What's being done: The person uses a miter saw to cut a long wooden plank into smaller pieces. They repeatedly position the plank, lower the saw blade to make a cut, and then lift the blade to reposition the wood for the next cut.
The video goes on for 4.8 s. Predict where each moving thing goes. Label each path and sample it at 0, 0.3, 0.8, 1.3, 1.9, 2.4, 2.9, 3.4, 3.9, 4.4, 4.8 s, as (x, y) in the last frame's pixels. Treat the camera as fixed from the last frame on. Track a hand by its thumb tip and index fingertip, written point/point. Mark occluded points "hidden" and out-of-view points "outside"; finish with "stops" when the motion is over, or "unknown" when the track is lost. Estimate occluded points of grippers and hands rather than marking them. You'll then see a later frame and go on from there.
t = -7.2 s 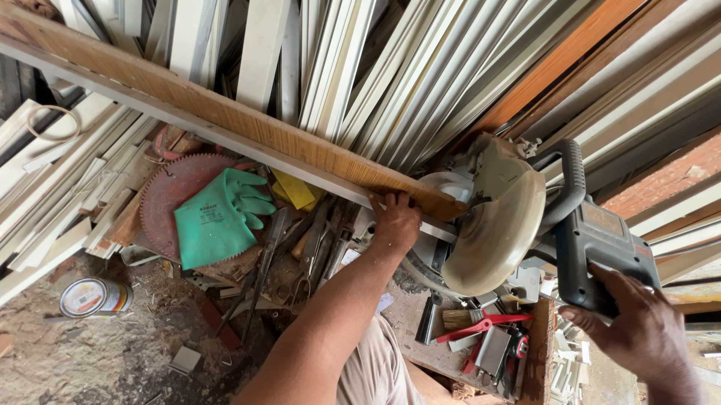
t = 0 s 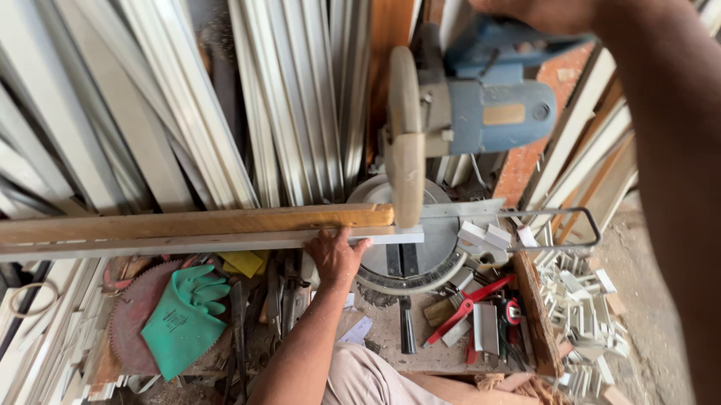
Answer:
blue miter saw head with blade guard: (462, 113) (470, 121) (478, 146) (477, 177) (470, 184) (471, 185) (467, 187) (467, 188) (465, 190) (460, 193) (458, 194)
long white profile strip: (214, 244) (195, 246) (186, 243) (179, 243) (168, 246) stops
right hand: outside/(508, 9) (495, 25)/(524, 42) (552, 100)/(553, 93) (542, 217)/(546, 169) (529, 247)/(537, 199) (529, 254)/(537, 204) (523, 254)/(532, 205) (523, 258)/(532, 207) (519, 260)/(529, 208) (511, 264)/(524, 208) (507, 264)/(523, 209)

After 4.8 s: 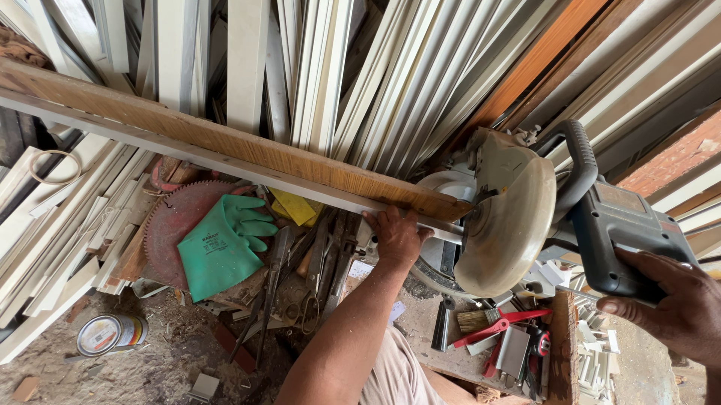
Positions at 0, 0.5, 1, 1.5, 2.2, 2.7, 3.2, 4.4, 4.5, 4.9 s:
blue miter saw head with blade guard: (558, 218) (557, 218) (557, 219) (556, 220) (552, 222) (570, 212) (603, 162) (601, 148) stops
long white profile strip: (231, 169) (233, 168) (233, 168) (234, 168) (233, 167) (240, 167) (260, 172) (280, 181) stops
short white profile offcut: hidden hidden hidden hidden hidden hidden (474, 235) (472, 235) (472, 236) (516, 242)
left hand: (434, 235)/(413, 215) (435, 235)/(413, 215) (434, 234)/(413, 213) (433, 235)/(414, 212) (433, 234)/(414, 214) (434, 233)/(413, 208) (432, 233)/(411, 198) (429, 234)/(409, 204) stops
right hand: (594, 305)/(622, 256) (597, 309)/(616, 258) (589, 310)/(613, 264) (586, 312)/(611, 262) (585, 312)/(611, 263) (620, 272)/(635, 237) outside (486, 242)/(489, 245) (479, 238)/(480, 242) (526, 256)/(524, 255)

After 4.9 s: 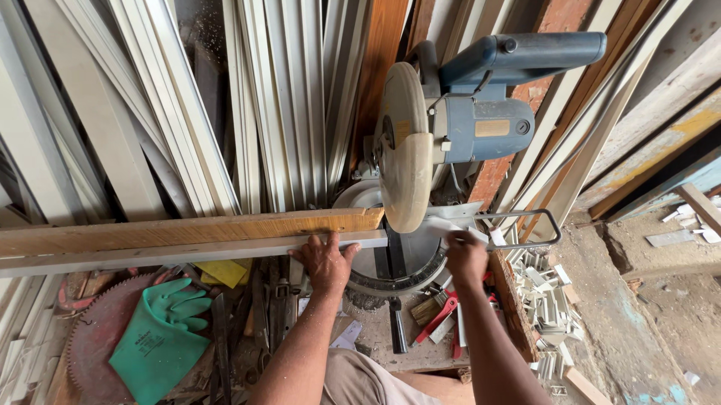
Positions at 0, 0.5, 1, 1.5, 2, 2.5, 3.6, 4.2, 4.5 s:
long white profile strip: (194, 255) (194, 256) (195, 256) (194, 254) (184, 255) (165, 259) (191, 256) (203, 252) (207, 253)
short white profile offcut: (437, 226) (458, 231) (460, 230) (462, 230) (464, 231) (465, 238) stops
left hand: (358, 249)/(333, 231) (359, 250)/(332, 229) (358, 251)/(332, 232) (357, 250)/(332, 231) (357, 251)/(332, 230) (357, 250)/(328, 227) (340, 249)/(315, 236) (343, 251)/(320, 236) (344, 251)/(321, 236)
right hand: (450, 236)/(450, 235) (471, 242)/(477, 241) (485, 241)/(486, 242) (467, 240)/(473, 241) (439, 235)/(461, 231) (407, 246)/(419, 245) (400, 240)/(406, 241) stops

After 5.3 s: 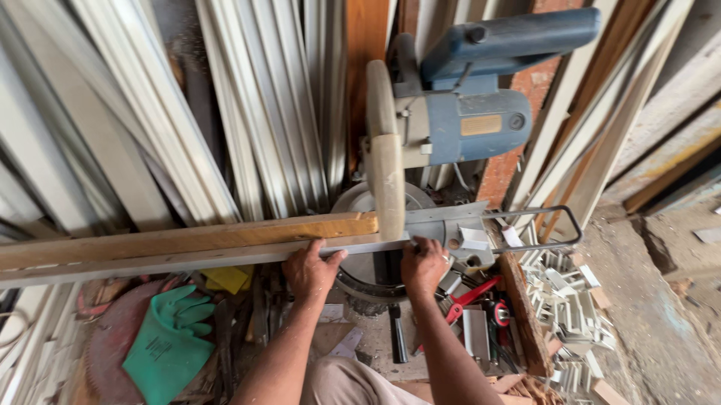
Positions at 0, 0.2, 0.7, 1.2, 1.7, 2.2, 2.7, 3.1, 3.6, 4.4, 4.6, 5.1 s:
blue miter saw head with blade guard: (446, 124) (446, 124) (442, 128) (449, 125) (452, 157) (446, 178) (453, 182) (458, 183) (460, 184) (450, 187) stops
long white profile strip: (205, 263) (193, 265) (181, 269) (171, 266) (160, 265) (140, 265) (130, 267) (130, 266) (131, 267) (133, 266) stops
right hand: (410, 244)/(416, 240) (430, 234)/(436, 225) (454, 59)/(497, 44) (465, 41)/(488, 64) (501, 140)/(515, 125) (504, 212)/(509, 168) (508, 234)/(516, 187) (515, 240)/(519, 195) (520, 242)/(524, 198) (502, 246)/(510, 200) (500, 248)/(509, 201) (497, 252)/(505, 205)

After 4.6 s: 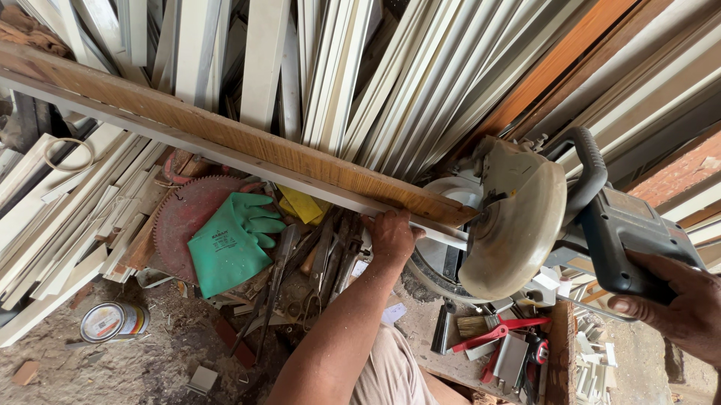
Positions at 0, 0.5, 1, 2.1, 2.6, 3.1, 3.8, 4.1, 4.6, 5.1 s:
blue miter saw head with blade guard: (568, 223) (566, 224) (567, 224) (561, 225) (559, 226) (557, 227) (554, 226) (552, 227) (573, 210) (604, 169)
long white profile strip: (234, 162) (236, 163) (237, 163) (237, 164) (238, 164) (240, 164) (238, 163) (238, 164) (239, 164) (258, 172)
left hand: (424, 235)/(408, 222) (426, 235)/(408, 221) (425, 235)/(408, 221) (426, 235)/(408, 220) (425, 234)/(408, 220) (425, 234)/(408, 220) (423, 233)/(408, 219) (423, 234)/(407, 219) (424, 234)/(405, 215) (423, 234)/(405, 208)
right hand: (609, 303)/(630, 263) (607, 306)/(628, 265) (609, 305)/(628, 262) (597, 308)/(621, 266) (592, 310)/(618, 266) (589, 309)/(618, 270) (585, 310)/(617, 266) (585, 311)/(611, 265) (640, 271)/(657, 238) outside

